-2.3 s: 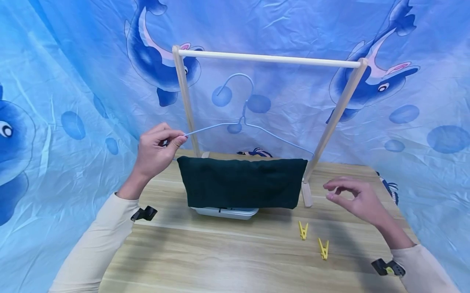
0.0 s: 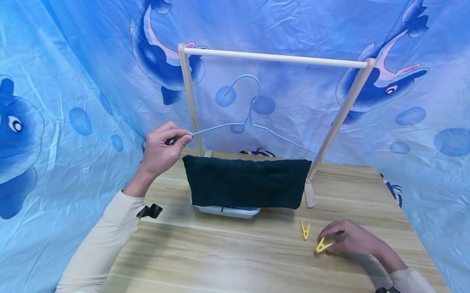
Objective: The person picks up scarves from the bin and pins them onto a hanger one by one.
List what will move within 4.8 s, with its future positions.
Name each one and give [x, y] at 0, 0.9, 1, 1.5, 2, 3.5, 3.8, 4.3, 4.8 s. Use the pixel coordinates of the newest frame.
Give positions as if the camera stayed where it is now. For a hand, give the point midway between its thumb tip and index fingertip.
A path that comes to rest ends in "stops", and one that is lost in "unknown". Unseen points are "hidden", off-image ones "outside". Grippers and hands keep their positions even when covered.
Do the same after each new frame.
yellow clothespin: [322, 247] [311, 202] [309, 198] [300, 179] [290, 155] [202, 149] [198, 150] [194, 154] [193, 154]
right hand: [321, 248] [314, 202] [312, 199] [306, 179] [289, 154] [197, 145] [192, 145] [187, 150] [186, 148]

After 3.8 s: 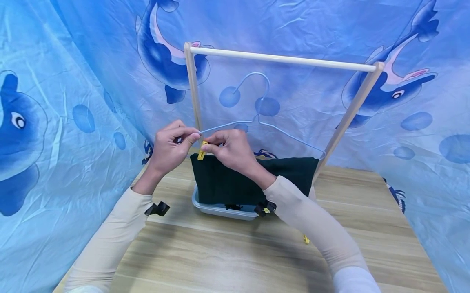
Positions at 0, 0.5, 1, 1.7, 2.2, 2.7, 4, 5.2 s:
yellow clothespin: [203, 151] [199, 155] [197, 154] stops
yellow clothespin: [306, 239] [306, 239] [306, 239] [306, 239] [306, 239] [306, 239] [307, 236] [312, 219]
right hand: [196, 145] [191, 150] [190, 149] [226, 146] [286, 165] [308, 195] [301, 227] [307, 219]

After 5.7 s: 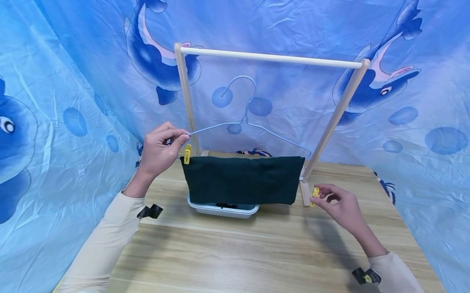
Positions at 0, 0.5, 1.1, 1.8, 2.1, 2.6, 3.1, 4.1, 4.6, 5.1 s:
yellow clothespin: [315, 195] [319, 173] [314, 160] [301, 160] [298, 161] [299, 162] [300, 159] [301, 164] stops
right hand: [311, 195] [321, 175] [319, 161] [303, 157] [300, 159] [298, 161] [297, 160] [288, 140] [273, 142] [273, 145]

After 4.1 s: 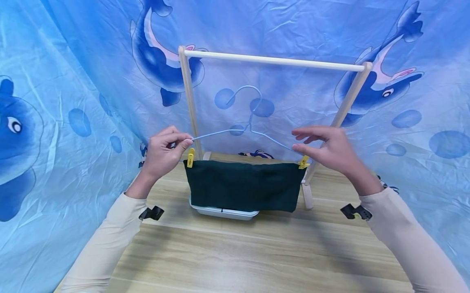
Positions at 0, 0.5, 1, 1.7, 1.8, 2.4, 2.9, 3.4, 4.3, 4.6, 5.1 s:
light blue wire hanger: [248, 130] [248, 129] [249, 129] [251, 131] [251, 131] [256, 130] [264, 125] [280, 111] [319, 77] [322, 76] [312, 83]
dark green scarf: [245, 186] [244, 185] [245, 186] [248, 188] [249, 188] [253, 188] [260, 185] [276, 180] [308, 160] [311, 156] [306, 153]
yellow clothespin: [191, 158] [190, 158] [191, 157] [194, 157] [195, 157] [200, 155] [206, 152] [219, 140] [250, 108] [258, 104] [260, 105]
yellow clothespin: [303, 163] [303, 163] [304, 164] [307, 167] [308, 167] [311, 167] [320, 165] [343, 162] [382, 143] [380, 139] [362, 140]
left hand: [186, 141] [187, 141] [188, 140] [192, 141] [193, 141] [198, 140] [183, 117] [183, 111] [191, 116] stops
right hand: [290, 140] [275, 142] [275, 145] [278, 147] [279, 147] [282, 147] [291, 142] [311, 133] [349, 102] [348, 99] [335, 104]

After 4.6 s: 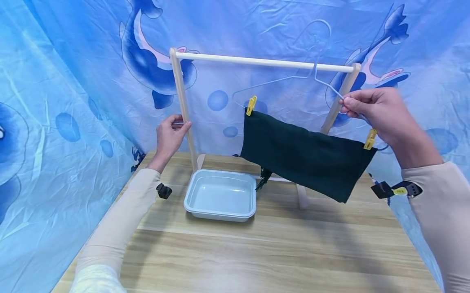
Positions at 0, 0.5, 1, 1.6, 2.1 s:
light blue wire hanger: [313, 77] [304, 85] [299, 95] [295, 101] [291, 101]
dark green scarf: [304, 156] [299, 153] [295, 158] [290, 160] [279, 159]
yellow clothespin: [251, 106] [253, 107] [252, 115] [250, 118] [246, 111]
yellow clothespin: [370, 139] [353, 140] [346, 147] [339, 152] [325, 158]
right hand: [339, 100] [326, 104] [321, 113] [314, 121] [306, 126]

